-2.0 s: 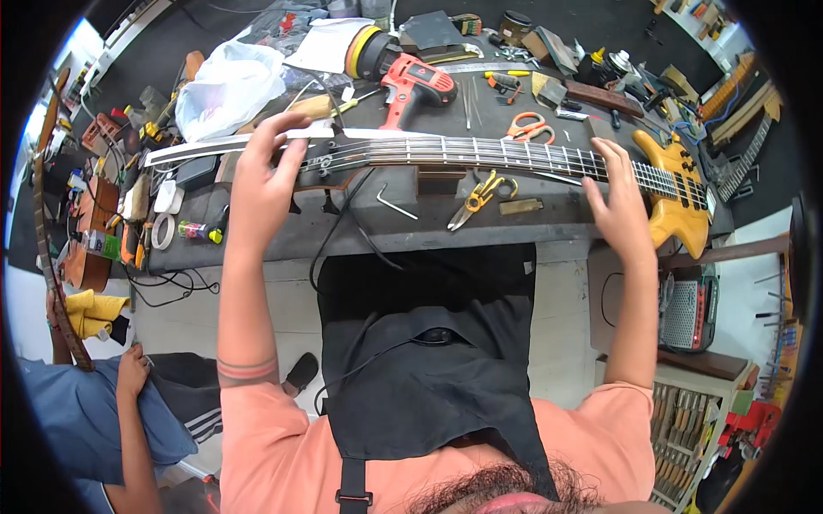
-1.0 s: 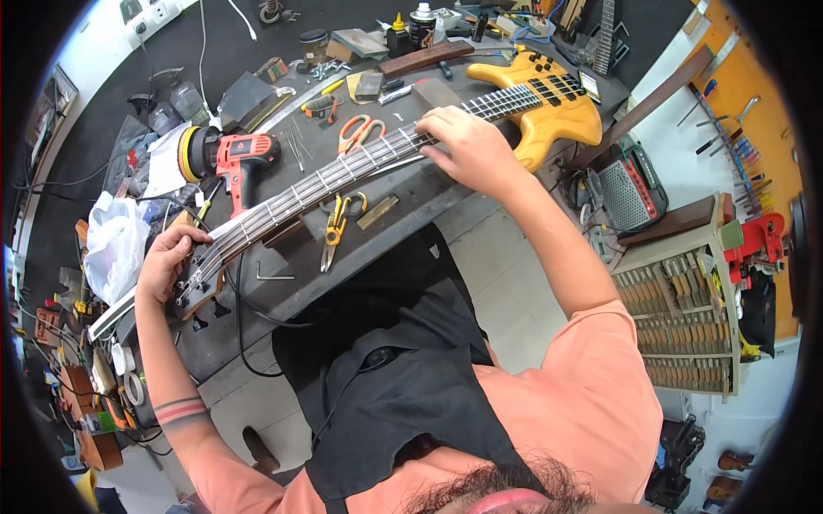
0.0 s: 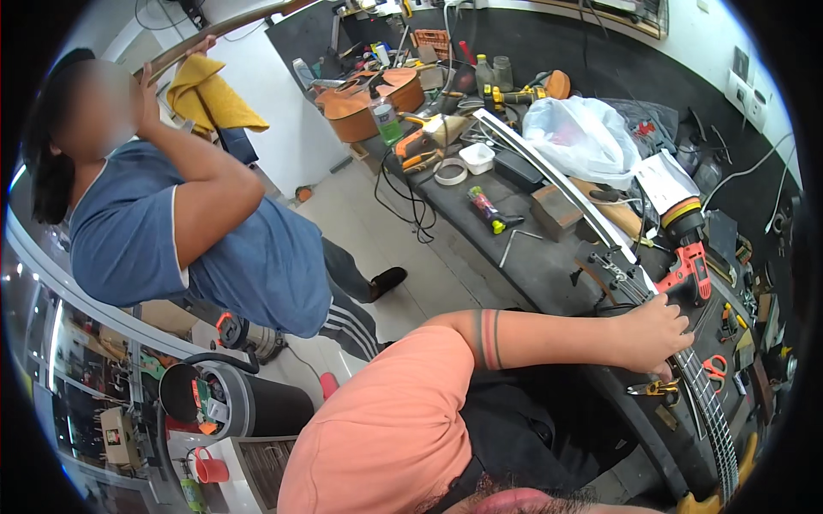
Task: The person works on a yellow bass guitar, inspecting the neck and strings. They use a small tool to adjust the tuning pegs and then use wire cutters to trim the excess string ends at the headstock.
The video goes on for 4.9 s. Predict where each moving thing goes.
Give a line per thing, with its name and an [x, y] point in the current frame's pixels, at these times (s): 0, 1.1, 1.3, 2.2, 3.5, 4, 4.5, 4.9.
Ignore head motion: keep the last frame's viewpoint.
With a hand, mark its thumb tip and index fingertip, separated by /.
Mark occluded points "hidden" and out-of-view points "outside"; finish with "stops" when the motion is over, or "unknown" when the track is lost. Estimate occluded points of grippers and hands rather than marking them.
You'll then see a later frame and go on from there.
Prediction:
right hand: [621, 468]/[617, 469] outside outside unknown

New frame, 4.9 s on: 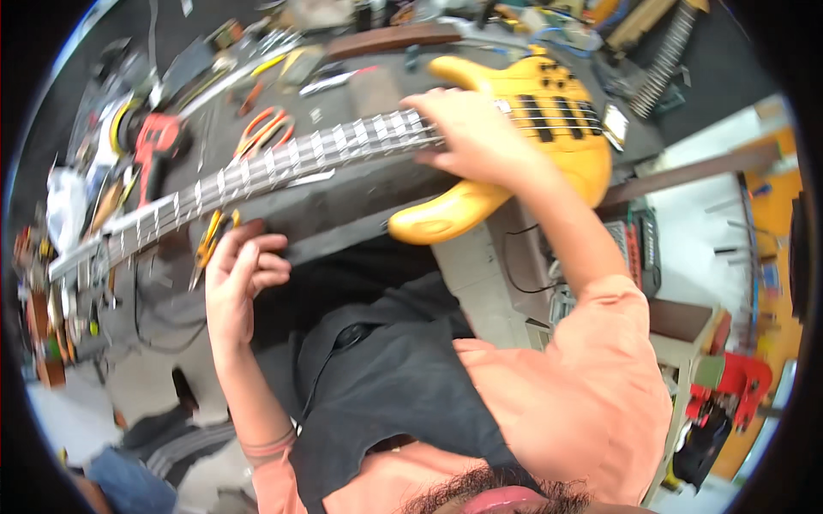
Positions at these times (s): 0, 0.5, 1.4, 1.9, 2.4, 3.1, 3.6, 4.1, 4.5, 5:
yellow bass guitar: [363, 139] [361, 147] [322, 359] [323, 348] [330, 343] [339, 342] [344, 349] [350, 350] [352, 351] [366, 375]
left hand: [251, 243]/[258, 220] [289, 178]/[285, 148] [148, 374]/[169, 330] [100, 338]/[99, 307] [102, 313]/[84, 284] [102, 316]/[81, 277] [98, 336]/[79, 302] [98, 334]/[82, 299] [90, 313]/[98, 269] [102, 347]/[97, 312]
right hand: [428, 152]/[413, 105] [449, 145]/[437, 123] [447, 384]/[428, 361] [470, 343]/[438, 331] [504, 345]/[463, 334] [505, 345]/[466, 333] [507, 350]/[465, 339] [504, 351]/[464, 338] [492, 341]/[477, 342] [492, 353]/[479, 351]

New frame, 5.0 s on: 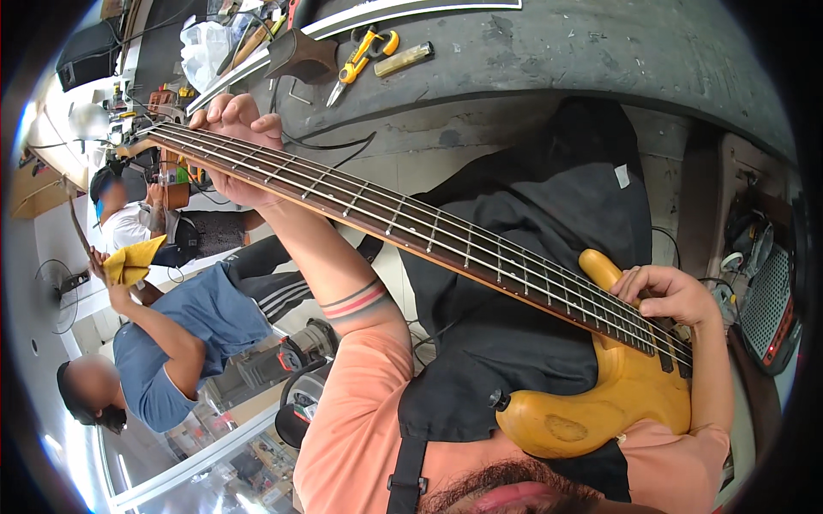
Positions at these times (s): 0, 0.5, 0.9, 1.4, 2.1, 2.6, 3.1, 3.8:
yellow bass guitar: [499, 261] [468, 254] [453, 236] [457, 237] [493, 227] [484, 213] [487, 211] [506, 229]
left hand: [191, 160]/[195, 127] [191, 173]/[191, 140] [168, 164]/[178, 128] [182, 167]/[184, 132] [269, 198]/[306, 157] [267, 191]/[305, 154] [273, 191]/[305, 163] [278, 186]/[302, 156]
right hand: [642, 313]/[631, 301] [645, 300]/[632, 302] [638, 294]/[635, 295] [646, 286]/[638, 287] [680, 339]/[675, 312] [692, 334]/[689, 313] [694, 332]/[697, 318] [696, 337]/[703, 326]

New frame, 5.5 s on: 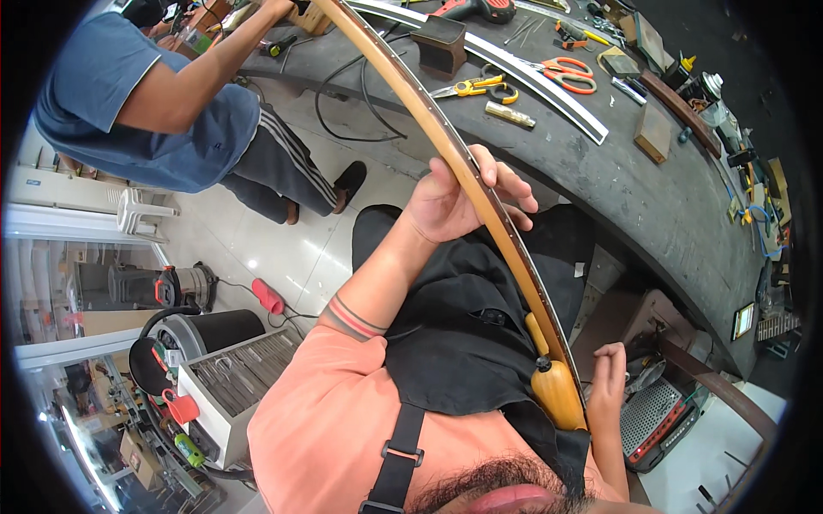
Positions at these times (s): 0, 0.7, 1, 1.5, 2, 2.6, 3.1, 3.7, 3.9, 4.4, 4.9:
yellow bass guitar: [525, 272] [523, 268] [521, 273] [523, 278] [518, 270] [512, 262] [507, 288] [617, 225] [630, 174] [611, 138] [614, 148]
left hand: [424, 160]/[481, 180] [421, 164]/[490, 185] [416, 168]/[482, 190] [417, 170]/[488, 190] [433, 179]/[480, 182] [458, 184]/[479, 182] [496, 263]/[514, 244] [583, 195]/[626, 152] [604, 134]/[627, 119] [615, 119]/[628, 113] [623, 136]/[632, 127]
right hand: [602, 357]/[595, 360] [579, 356]/[578, 364] [595, 362]/[586, 376] [580, 348]/[576, 361] [573, 343]/[577, 359] [580, 350]/[588, 369] [595, 395]/[587, 401] [723, 386]/[700, 380] [749, 330]/[729, 323] [748, 272]/[731, 271] [747, 280]/[733, 288]

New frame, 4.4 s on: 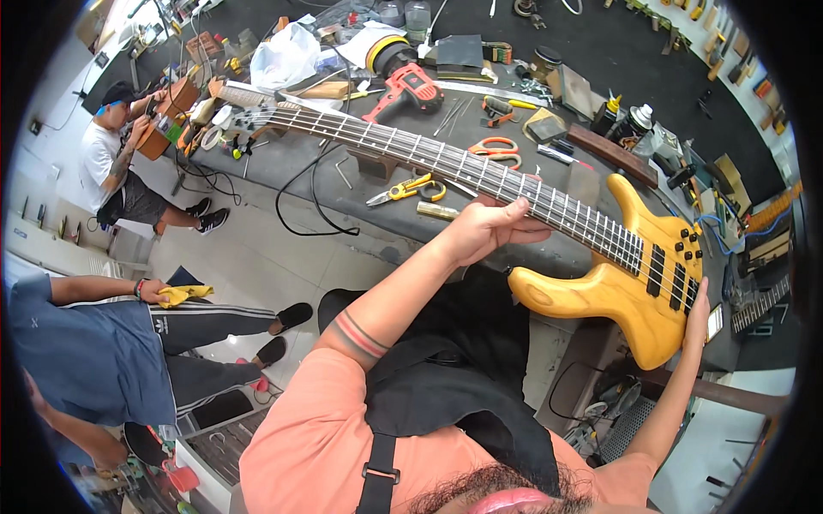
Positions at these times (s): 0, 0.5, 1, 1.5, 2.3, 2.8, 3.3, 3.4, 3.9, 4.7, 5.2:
yellow bass guitar: [540, 202] [546, 208] [552, 213] [554, 214] [560, 216] [565, 222] [570, 219] [570, 216] [554, 201] [467, 172] [467, 172]
left hand: [525, 197]/[543, 183] [537, 208]/[551, 193] [543, 215]/[558, 202] [551, 220]/[564, 206] [564, 220]/[578, 213] [562, 221]/[578, 218] [565, 219]/[581, 223] [561, 217]/[576, 221] [391, 158]/[348, 145] [280, 161]/[306, 167] [302, 163]/[303, 179]
right hand: [706, 279]/[689, 283] [707, 286]/[696, 296] [708, 285]/[699, 297] [707, 284]/[699, 298] [709, 284]/[701, 302] [708, 285]/[700, 298] [711, 283]/[720, 294] [710, 279]/[724, 281] [553, 228]/[561, 183] [441, 317]/[431, 304] [420, 308]/[425, 299]

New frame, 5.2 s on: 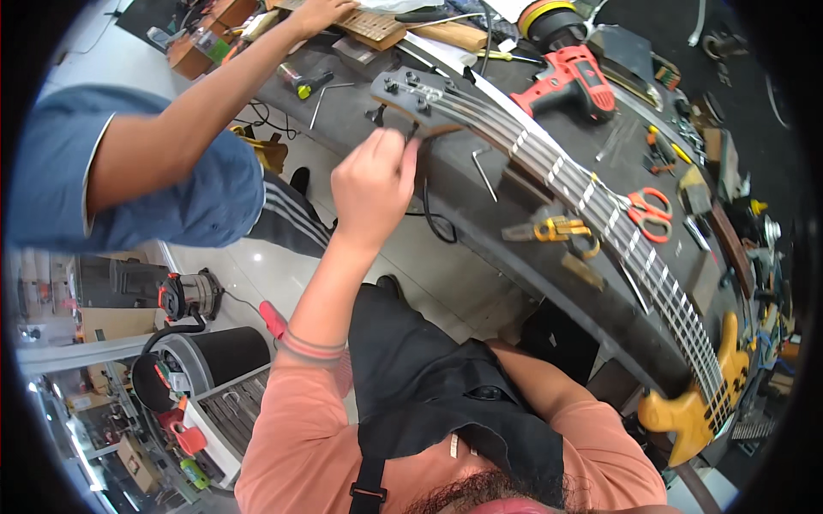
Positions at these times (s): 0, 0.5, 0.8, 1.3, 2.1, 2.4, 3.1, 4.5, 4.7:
left hand: [409, 139]/[404, 161] [413, 156]/[404, 154] [357, 122]/[397, 149] [392, 115]/[387, 131] [391, 119]/[382, 133] [372, 110]/[391, 144] [388, 117]/[383, 132] [392, 139]/[386, 136] [379, 114]/[377, 100]
right hand: [483, 309]/[489, 298] [490, 280]/[498, 267] [489, 249]/[499, 231] [579, 267]/[576, 252] [466, 70]/[488, 94] [469, 85]/[498, 107] [466, 81]/[490, 100] [433, 72]/[440, 74] [435, 79]/[439, 80]

